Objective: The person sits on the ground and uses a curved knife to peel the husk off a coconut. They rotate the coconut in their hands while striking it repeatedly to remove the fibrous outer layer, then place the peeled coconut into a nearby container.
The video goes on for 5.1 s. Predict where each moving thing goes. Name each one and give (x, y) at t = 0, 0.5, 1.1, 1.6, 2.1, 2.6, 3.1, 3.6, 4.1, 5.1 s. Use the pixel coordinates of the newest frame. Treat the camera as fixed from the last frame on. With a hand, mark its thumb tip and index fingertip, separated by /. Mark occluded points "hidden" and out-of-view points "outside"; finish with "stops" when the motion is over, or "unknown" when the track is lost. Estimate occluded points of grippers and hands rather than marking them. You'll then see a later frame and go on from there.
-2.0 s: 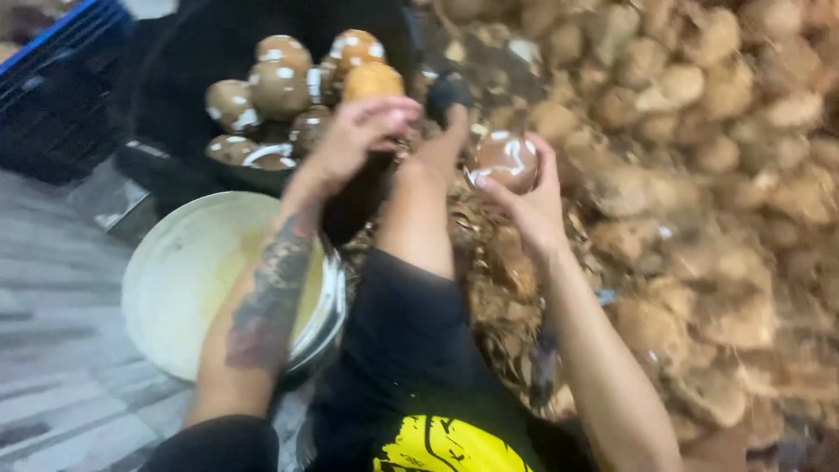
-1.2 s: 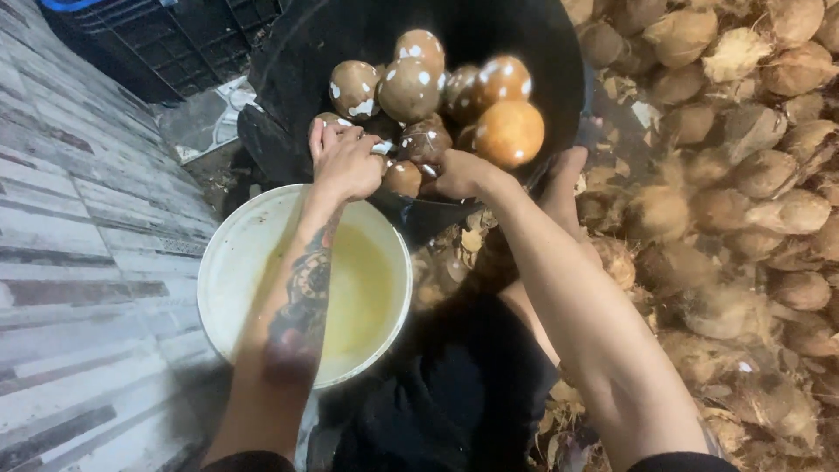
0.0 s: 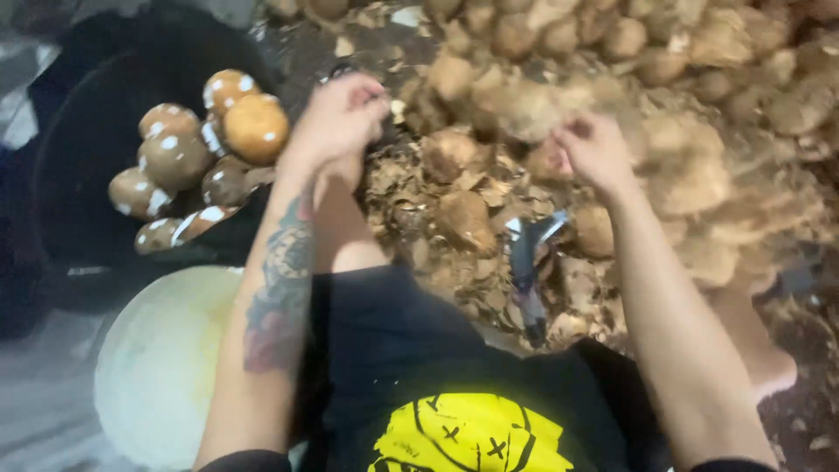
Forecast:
tan fibrous coconut: hidden (535, 107) (535, 107) (543, 110) (508, 153) (500, 228) (464, 185) (456, 200) (455, 208) (452, 210)
curved knife: (524, 262) (524, 262) (524, 262) (524, 262) (524, 262) (524, 262) (523, 267) (566, 241) (496, 259) (668, 334)
left hand: (387, 104)/(386, 97) (482, 212)/(489, 205) (508, 146)/(500, 128) (564, 119)/(537, 91) (504, 136)/(493, 122) (508, 211)/(504, 198) (435, 159)/(453, 166) (440, 173)/(438, 173) (442, 181)/(437, 177) (429, 185)/(426, 188)
right hand: (553, 131)/(551, 141) (558, 260)/(558, 253) (628, 248)/(629, 231) (624, 241)/(621, 236) (524, 203)/(512, 223) (507, 244)/(504, 274) (508, 268)/(532, 294) (551, 256)/(542, 272) (500, 289)/(503, 310) (559, 262)/(555, 268)

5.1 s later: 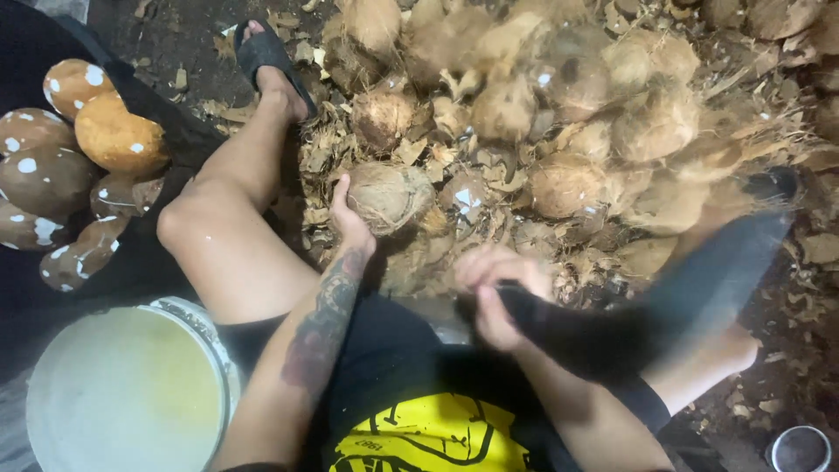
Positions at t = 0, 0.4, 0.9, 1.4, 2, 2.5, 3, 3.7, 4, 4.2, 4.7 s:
tan fibrous coconut: (387, 198) (386, 195) (380, 200) (391, 188) (388, 195) (381, 181) (467, 253) (471, 253) (421, 236) (435, 230) (392, 189)
curved knife: (616, 334) (478, 212) (443, 245) (461, 227) (456, 225) (454, 224) hidden hidden (471, 256) stops
tuft of coconut husk: hidden hidden hidden hidden hidden hidden hidden (508, 248) (717, 214) (572, 219) (562, 157)
left hand: (353, 176)/(355, 173) (346, 170)/(350, 175) (341, 178)/(344, 187) (390, 183)/(372, 156) (378, 179)/(364, 160) (358, 159)/(362, 154) (455, 208)/(462, 213) (489, 271)/(506, 212) (407, 230)/(440, 205) (428, 218)/(442, 190) (359, 168)/(390, 158)
right hand: (485, 290)/(484, 291) (464, 283)/(462, 294) (440, 285)/(442, 301) (455, 279)/(457, 303) (454, 271)/(457, 289) (472, 267)/(480, 251) (503, 212)/(484, 233) (590, 161)/(553, 227) (825, 202)/(777, 211) (566, 206)/(579, 175) (594, 170)/(610, 176)

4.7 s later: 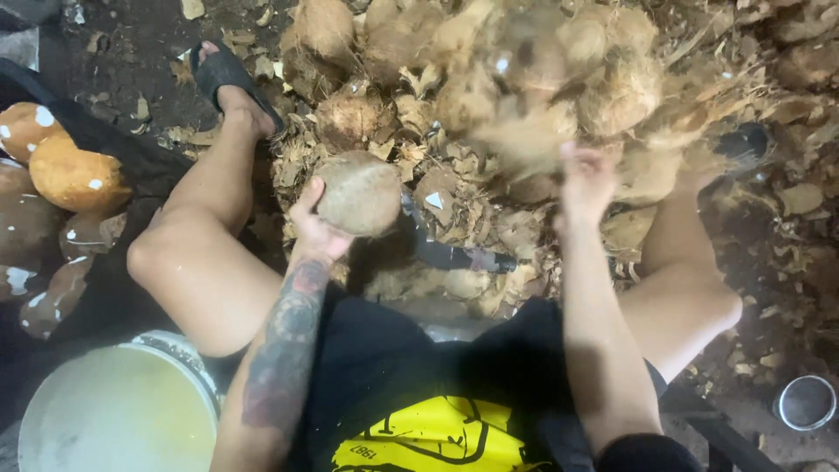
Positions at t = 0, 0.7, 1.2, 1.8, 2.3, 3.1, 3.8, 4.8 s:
tan fibrous coconut: (358, 194) (372, 185) (352, 187) (361, 201) (370, 206) (380, 208) (387, 214) (390, 207)
curved knife: (439, 253) (439, 253) (431, 252) (456, 248) (413, 261) (446, 277) (423, 252) (424, 249)
tuft of coconut husk: (527, 139) (655, 140) hidden hidden hidden hidden hidden hidden
left hand: (320, 177)/(353, 162) (390, 201)/(368, 150) (346, 170)/(334, 154) (326, 180)/(348, 173) (343, 183)/(367, 180) (356, 180)/(375, 177) (373, 186)/(380, 187) (362, 187)/(385, 180)
right hand: (561, 148)/(577, 152) (646, 179)/(650, 168) (463, 277)/(461, 246) (474, 263)/(447, 274) (444, 280)/(433, 315) (470, 284)/(446, 306) (436, 296)/(433, 304) (441, 294)/(437, 341)

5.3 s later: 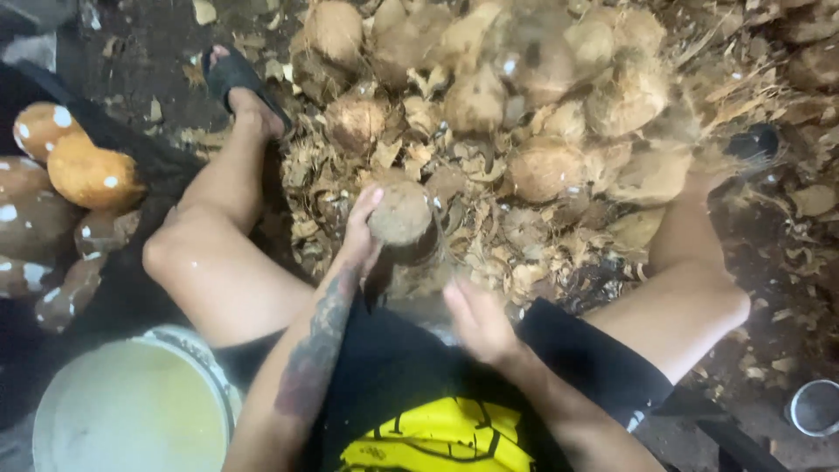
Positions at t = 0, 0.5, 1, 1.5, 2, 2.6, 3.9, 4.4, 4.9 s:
tan fibrous coconut: (399, 212) (384, 205) (398, 208) (395, 208) (388, 216) (389, 219) (390, 217) (376, 215) (390, 211)
curved knife: (443, 252) (439, 247) (435, 242) (443, 245) (513, 273) (444, 242) (453, 249) (443, 246) (435, 244)
left hand: (385, 189)/(385, 176) (350, 178)/(377, 171) (368, 179)/(394, 176) (363, 177)/(386, 172) (357, 174)/(393, 179) (361, 179)/(394, 184) (358, 182)/(384, 180) (340, 178)/(376, 171) (366, 181)/(382, 175)
right hand: (443, 292)/(440, 288) (470, 278)/(460, 315) (436, 289)/(431, 302) (430, 271)/(434, 293) (494, 340)/(460, 337) (449, 287)/(440, 282) (468, 277)/(457, 328) (446, 266)/(440, 297) (426, 271)/(432, 280)

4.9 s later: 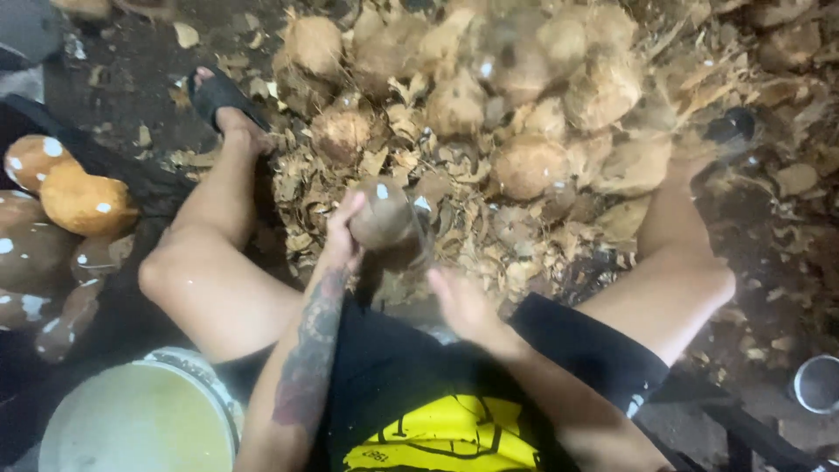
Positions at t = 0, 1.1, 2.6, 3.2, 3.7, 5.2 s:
tan fibrous coconut: (380, 214) (373, 206) (372, 206) (360, 208) (378, 214) (370, 207)
curved knife: (426, 243) (525, 321) (430, 243) (438, 232) (561, 318) (418, 242)
left hand: (354, 186)/(370, 180) (354, 182)/(367, 182) (342, 192)/(364, 183) (320, 187)/(356, 174) (358, 194)/(365, 182) (350, 193)/(352, 163)
right hand: (418, 270)/(426, 279) (456, 366)/(447, 318) (437, 273)/(430, 301) (439, 252)/(435, 285) (479, 388)/(472, 340) (438, 273)/(427, 338)

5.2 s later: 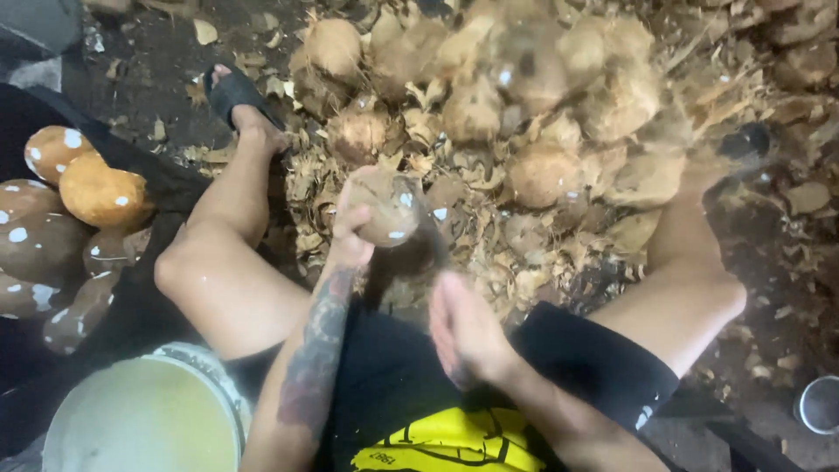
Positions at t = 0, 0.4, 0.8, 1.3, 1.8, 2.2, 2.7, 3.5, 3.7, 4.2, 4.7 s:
tan fibrous coconut: (385, 208) (391, 209) (387, 209) (372, 214) (382, 213) (380, 215) (397, 219) (388, 216) (386, 223) (379, 209) (385, 227)
curved knife: (437, 245) (430, 229) (457, 238) (455, 233) (433, 240) (482, 225) (438, 247) (582, 336) (434, 243) (429, 239) (446, 242)
left hand: (366, 193)/(368, 163) (378, 190)/(373, 171) (356, 194)/(372, 179) (337, 185)/(361, 171) (361, 184)/(380, 182) (364, 189)/(375, 189) (378, 187)/(393, 179) (365, 187)/(376, 188) (367, 195)/(378, 184) (353, 181)/(387, 177) (381, 204)/(374, 189)
right hand: (455, 277)/(442, 342) (430, 267)/(436, 275) (487, 250)/(452, 307) (464, 251)/(460, 297) (448, 304)/(458, 299) (486, 289)/(466, 314) (438, 287)/(438, 296) (422, 288)/(419, 288) (436, 277)/(432, 290) (454, 254)/(433, 311) (451, 257)/(449, 287)

